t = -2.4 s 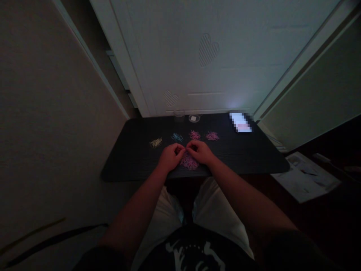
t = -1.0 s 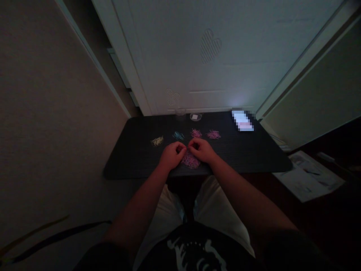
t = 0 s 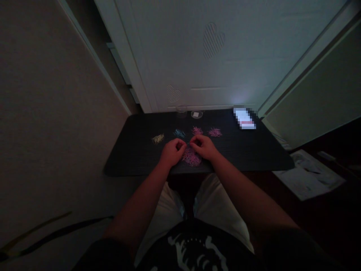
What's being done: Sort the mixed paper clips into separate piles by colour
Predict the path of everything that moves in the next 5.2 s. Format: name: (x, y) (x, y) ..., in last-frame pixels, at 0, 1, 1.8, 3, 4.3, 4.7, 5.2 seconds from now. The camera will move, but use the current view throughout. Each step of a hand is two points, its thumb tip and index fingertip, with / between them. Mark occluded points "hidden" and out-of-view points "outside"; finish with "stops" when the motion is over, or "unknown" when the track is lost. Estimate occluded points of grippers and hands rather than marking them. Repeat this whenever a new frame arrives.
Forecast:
blue paper clip: (187, 144) (188, 144) (187, 143) (178, 130) hidden hidden hidden
pink paper clip: (190, 143) (189, 144) (190, 142) (196, 136) hidden hidden hidden
left hand: (186, 146)/(185, 146) (186, 147)/(186, 146) (185, 147)/(185, 146) (176, 131)/(177, 130) (181, 146)/(182, 146) (188, 144)/(189, 141) (188, 145)/(188, 144)
right hand: (191, 145)/(190, 144) (191, 144)/(190, 145) (191, 144)/(190, 144) (195, 138)/(197, 139) (198, 148)/(198, 148) (194, 144)/(193, 145) (190, 143)/(190, 144)

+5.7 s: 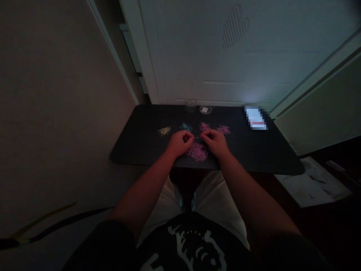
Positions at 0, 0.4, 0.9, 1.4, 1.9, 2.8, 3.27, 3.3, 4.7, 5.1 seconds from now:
pink paper clip: (199, 137) (197, 137) (198, 136) (197, 138) (197, 138) (207, 130) hidden hidden hidden hidden
right hand: (200, 136)/(201, 137) (199, 137)/(198, 138) (200, 136)/(200, 137) (198, 138)/(198, 140) (198, 138)/(199, 140) (210, 129)/(208, 131) (211, 137)/(205, 136) (211, 139)/(205, 138) (206, 141)/(204, 142) (200, 140)/(197, 141)

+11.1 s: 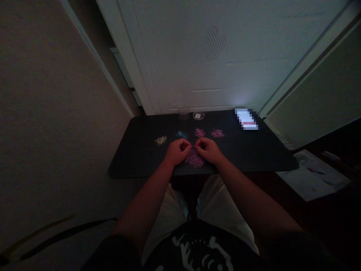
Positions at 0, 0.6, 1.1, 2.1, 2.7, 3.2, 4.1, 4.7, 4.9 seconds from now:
purple paper clip: (195, 146) (214, 133) hidden hidden hidden hidden hidden hidden hidden
left hand: (191, 147)/(190, 147) (190, 146)/(190, 147) (191, 147)/(191, 148) (196, 155)/(197, 150) (195, 150)/(196, 148) (192, 151)/(195, 148) (194, 150)/(194, 144) (192, 146)/(192, 146) (192, 146)/(192, 146)
right hand: (196, 148)/(196, 148) (216, 134)/(216, 136) (226, 135)/(226, 135) (207, 157)/(205, 156) (207, 152)/(207, 153) (198, 146)/(198, 147) (196, 145)/(195, 145) (197, 144)/(196, 143) (194, 149)/(193, 145)

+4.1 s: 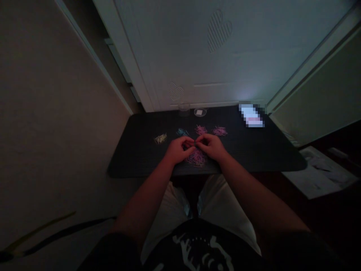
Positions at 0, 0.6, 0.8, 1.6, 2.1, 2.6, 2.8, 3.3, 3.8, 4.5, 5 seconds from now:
left hand: (194, 149)/(194, 143) (193, 145)/(192, 144) (193, 145)/(193, 145) (192, 145)/(191, 145) (191, 143)/(191, 145) (190, 142)/(189, 145) (187, 139)/(187, 142) (193, 145)/(192, 143) stops

